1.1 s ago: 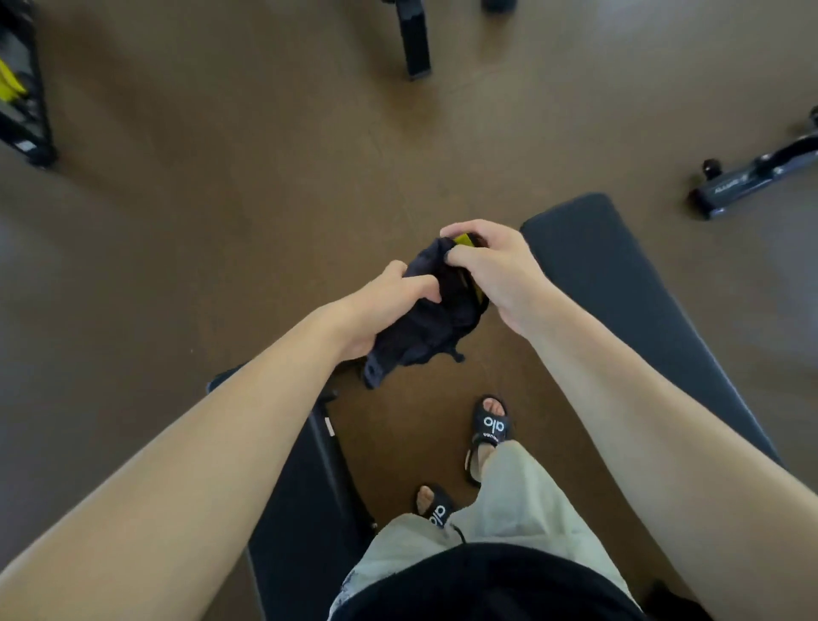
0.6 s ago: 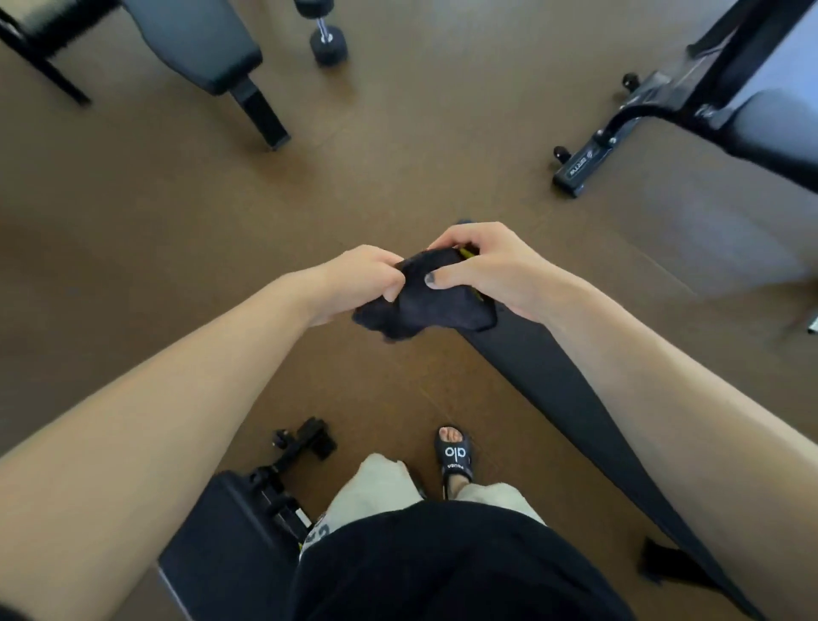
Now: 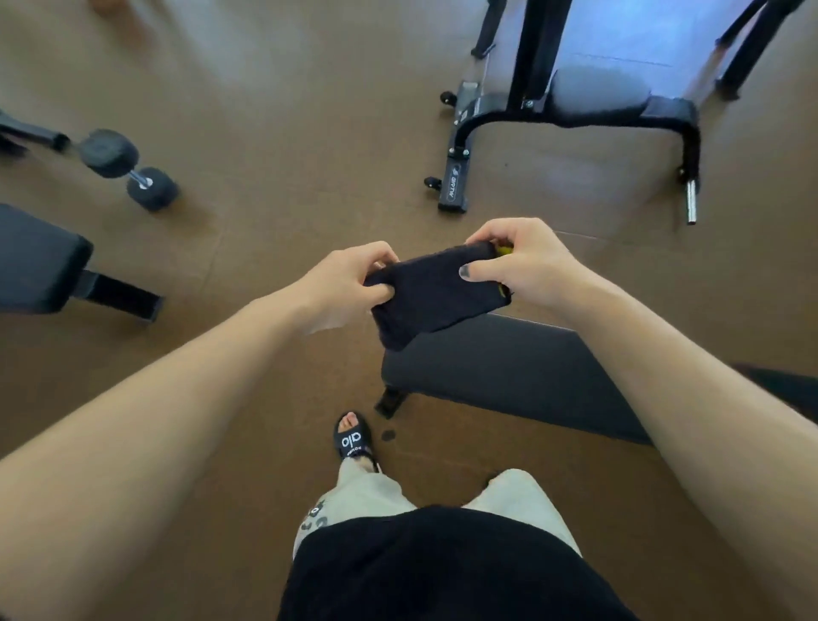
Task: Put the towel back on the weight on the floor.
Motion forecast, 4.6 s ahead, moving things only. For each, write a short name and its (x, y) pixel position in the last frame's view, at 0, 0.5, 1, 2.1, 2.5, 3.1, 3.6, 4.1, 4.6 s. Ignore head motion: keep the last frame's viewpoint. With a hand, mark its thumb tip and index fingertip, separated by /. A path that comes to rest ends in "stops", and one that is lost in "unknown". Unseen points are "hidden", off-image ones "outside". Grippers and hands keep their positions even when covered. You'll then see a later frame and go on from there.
dark towel with yellow stripe: (436, 293) (410, 202) (344, 103) outside outside outside outside outside outside
left hand: (385, 288)/(398, 277) (392, 174)/(396, 175) (368, 85)/(354, 86) outside outside outside outside outside outside
right hand: (465, 269)/(461, 257) (431, 188)/(445, 191) (380, 55)/(350, 82) outside outside outside outside outside outside

